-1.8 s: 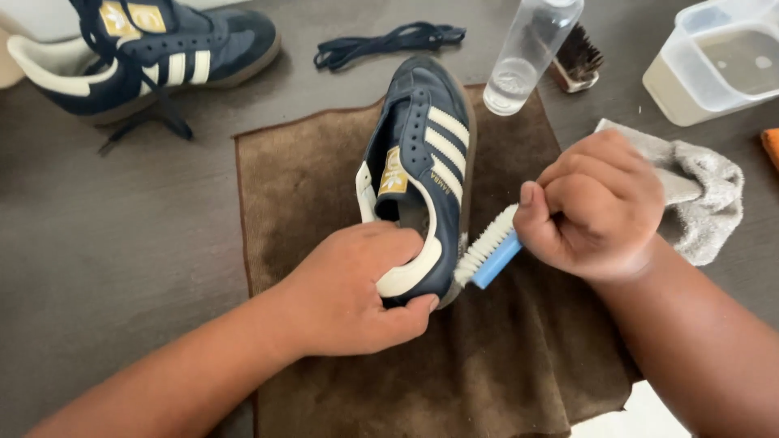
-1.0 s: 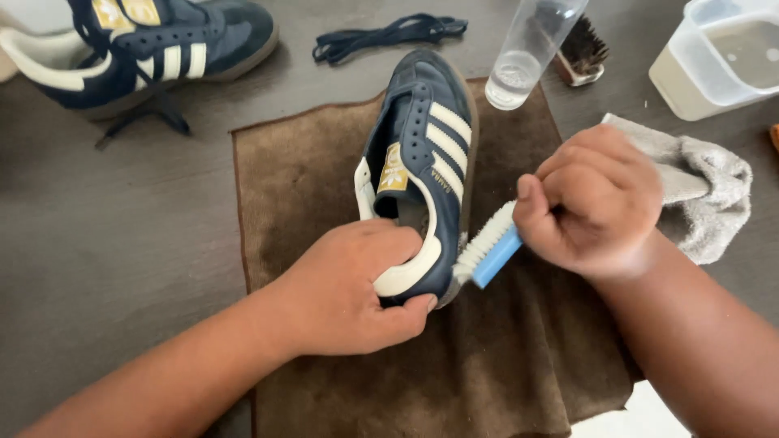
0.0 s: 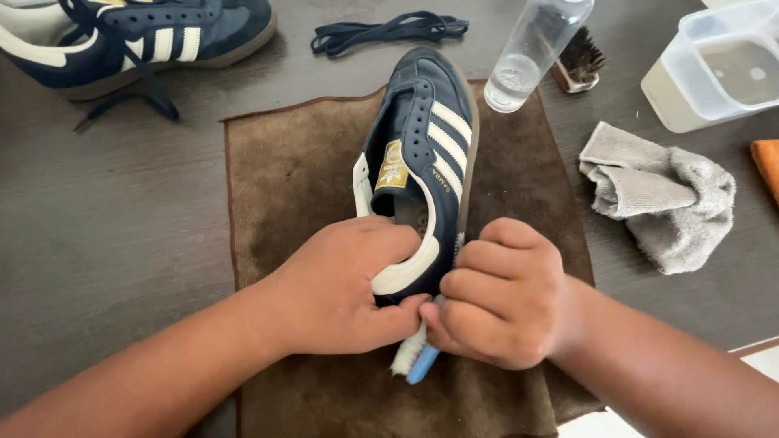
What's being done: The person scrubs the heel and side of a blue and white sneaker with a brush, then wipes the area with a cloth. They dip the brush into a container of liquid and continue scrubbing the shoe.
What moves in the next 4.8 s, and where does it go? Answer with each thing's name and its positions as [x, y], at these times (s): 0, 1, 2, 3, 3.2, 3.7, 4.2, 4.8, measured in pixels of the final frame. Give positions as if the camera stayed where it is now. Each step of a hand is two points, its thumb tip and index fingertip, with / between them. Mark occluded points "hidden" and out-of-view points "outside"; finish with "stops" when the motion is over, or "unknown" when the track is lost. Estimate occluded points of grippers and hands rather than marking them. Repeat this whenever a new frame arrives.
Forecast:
blue and red brush with white bristles: [432, 332] [502, 240] [435, 331] [482, 269] [435, 333] [438, 328] [460, 295] [462, 292]
right hand: [421, 307]/[469, 314] [520, 183]/[551, 215] [424, 302]/[475, 317] [511, 204]/[518, 230] [440, 293]/[471, 306] [436, 288]/[472, 306] [488, 237]/[497, 258] [504, 227]/[491, 243]

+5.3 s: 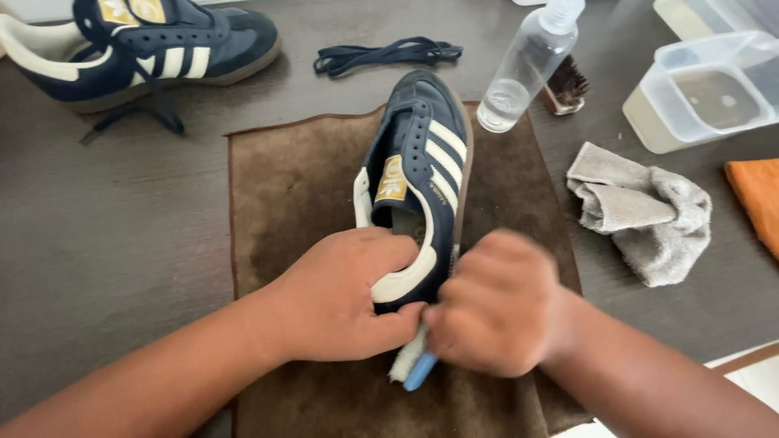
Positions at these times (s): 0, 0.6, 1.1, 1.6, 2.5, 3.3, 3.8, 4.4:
blue and red brush with white bristles: [427, 344] [489, 265] [489, 263] [433, 339] [436, 338] [431, 343] [447, 323] [496, 261]
right hand: [425, 318]/[460, 330] [525, 204]/[526, 230] [525, 200]/[526, 228] [438, 302]/[469, 317] [440, 304]/[475, 313] [430, 315]/[475, 322] [450, 283]/[475, 300] [528, 200]/[544, 236]

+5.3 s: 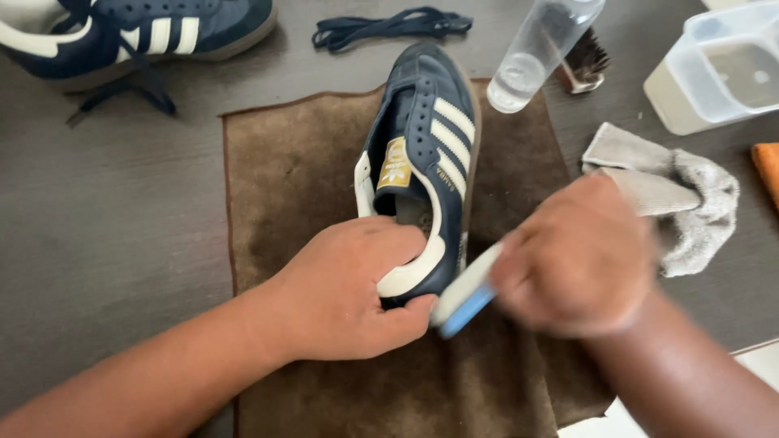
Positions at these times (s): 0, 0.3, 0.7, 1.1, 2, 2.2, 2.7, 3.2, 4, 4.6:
unlaced navy sneaker with white stripes: [421, 169] [421, 170] [420, 168] [422, 172] [423, 173] [416, 174] [401, 180] [386, 166] [400, 174] [405, 190]
blue and red brush with white bristles: [484, 282] [513, 254] [495, 266] [497, 305] [571, 204] [538, 263] stops
grey cloth: [672, 192] [672, 192] [672, 192] [672, 192] [672, 192] [672, 192] [677, 200] [422, 227] [431, 315] [439, 326]
left hand: [425, 302]/[381, 279] [426, 301]/[378, 278] [425, 301]/[378, 278] [425, 302]/[377, 279] [416, 301]/[371, 285] [410, 302]/[366, 288] [398, 305]/[345, 283] [392, 308]/[372, 287] [397, 299]/[355, 279] [400, 304]/[346, 285]
right hand: [531, 227]/[523, 255] [573, 193]/[560, 229] [542, 204]/[540, 241] [530, 237]/[526, 269] [531, 202]/[549, 197] [634, 174]/[667, 138] [717, 209]/[739, 156] [439, 275]/[434, 217] [431, 352]/[417, 331] [434, 362]/[412, 354]

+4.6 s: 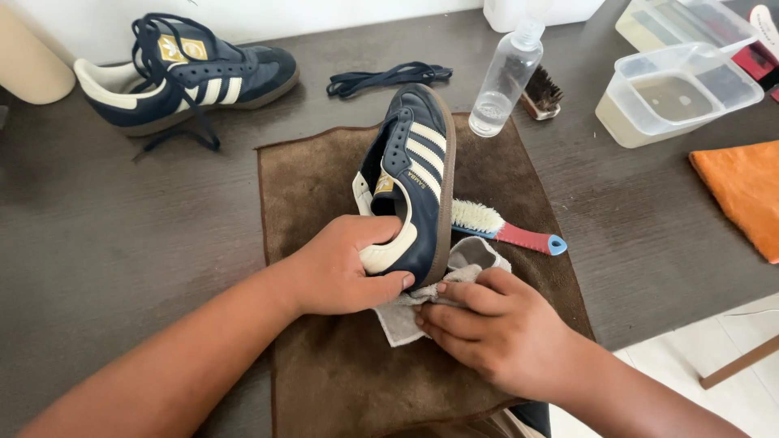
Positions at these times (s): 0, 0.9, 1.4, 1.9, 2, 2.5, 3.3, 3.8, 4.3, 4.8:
unlaced navy sneaker with white stripes: [408, 185] [404, 175] [398, 176] [406, 179] [407, 179] [415, 181] [408, 177] [386, 154] [355, 173] [354, 191]
blue and red brush with white bristles: [504, 231] [504, 231] [504, 231] [504, 231] [504, 231] [504, 231] [515, 210] [514, 215] [517, 204] [516, 203]
grey cloth: [441, 290] [422, 266] [513, 258] [637, 163] [614, 172] [679, 171] stops
left hand: [408, 275]/[366, 259] [408, 274]/[380, 266] [402, 273]/[368, 259] [403, 280]/[367, 257] [404, 289]/[366, 257] [408, 286]/[387, 261] [465, 283]/[402, 266] [469, 208]/[388, 202] [486, 231]/[418, 227] [465, 253]/[405, 244]
right hand: [439, 324]/[421, 316] [439, 307]/[417, 291] [563, 295]/[558, 251] [645, 185]/[643, 156] [621, 202]/[619, 174] [554, 230]/[559, 202] [518, 237]/[510, 208] [523, 233]/[516, 221] [529, 213]/[531, 211] [529, 102]/[556, 54]

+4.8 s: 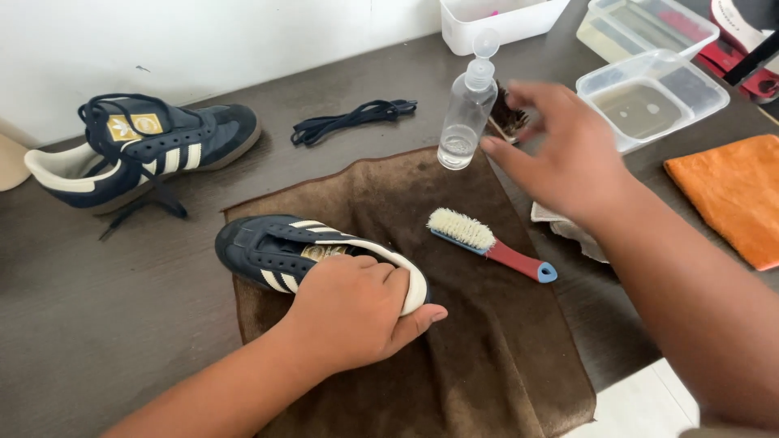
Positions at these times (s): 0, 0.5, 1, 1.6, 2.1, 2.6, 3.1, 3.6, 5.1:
blue and red brush with white bristles: [491, 245] [491, 245] [491, 245] [491, 245] [491, 245] [491, 245] [490, 244] [692, 108] [690, 85]
clear plastic flip-cap bottle: [466, 117] [473, 126] [491, 134] [495, 138] [483, 124] [470, 121] stops
right hand: [489, 144]/[512, 92] [467, 153]/[468, 102] [523, 157]/[466, 140] [493, 158]/[474, 125] [473, 136]/[494, 90] [482, 159]/[510, 126] [507, 267]/[510, 247] [693, 140]/[694, 127] [724, 90]/[695, 100]

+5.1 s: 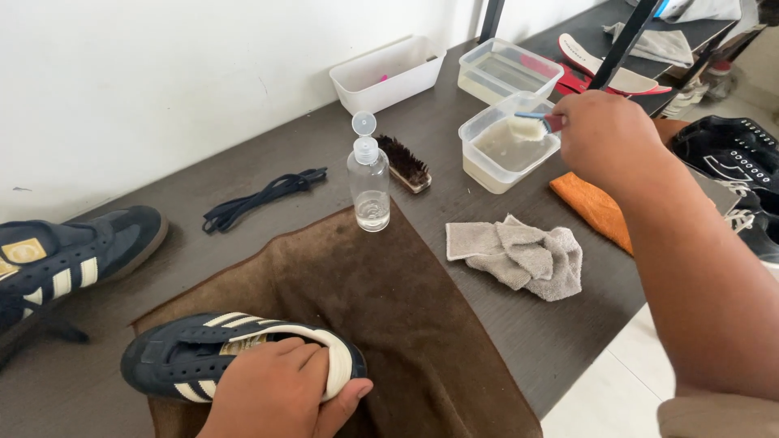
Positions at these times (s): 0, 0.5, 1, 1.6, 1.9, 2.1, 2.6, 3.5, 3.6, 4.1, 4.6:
blue and red brush with white bristles: [545, 124] [544, 118] [549, 123] [560, 111] [562, 110] [561, 110] [559, 113] [533, 144] stops
right hand: [571, 124]/[554, 134] [578, 132]/[560, 120] [579, 134]/[564, 123] [585, 132]/[576, 114] [584, 132]/[576, 112] [583, 133]/[575, 113] [580, 136]/[570, 116] [559, 151]/[542, 146] [560, 153]/[544, 151] [568, 161]/[565, 153] [560, 155]/[540, 153]

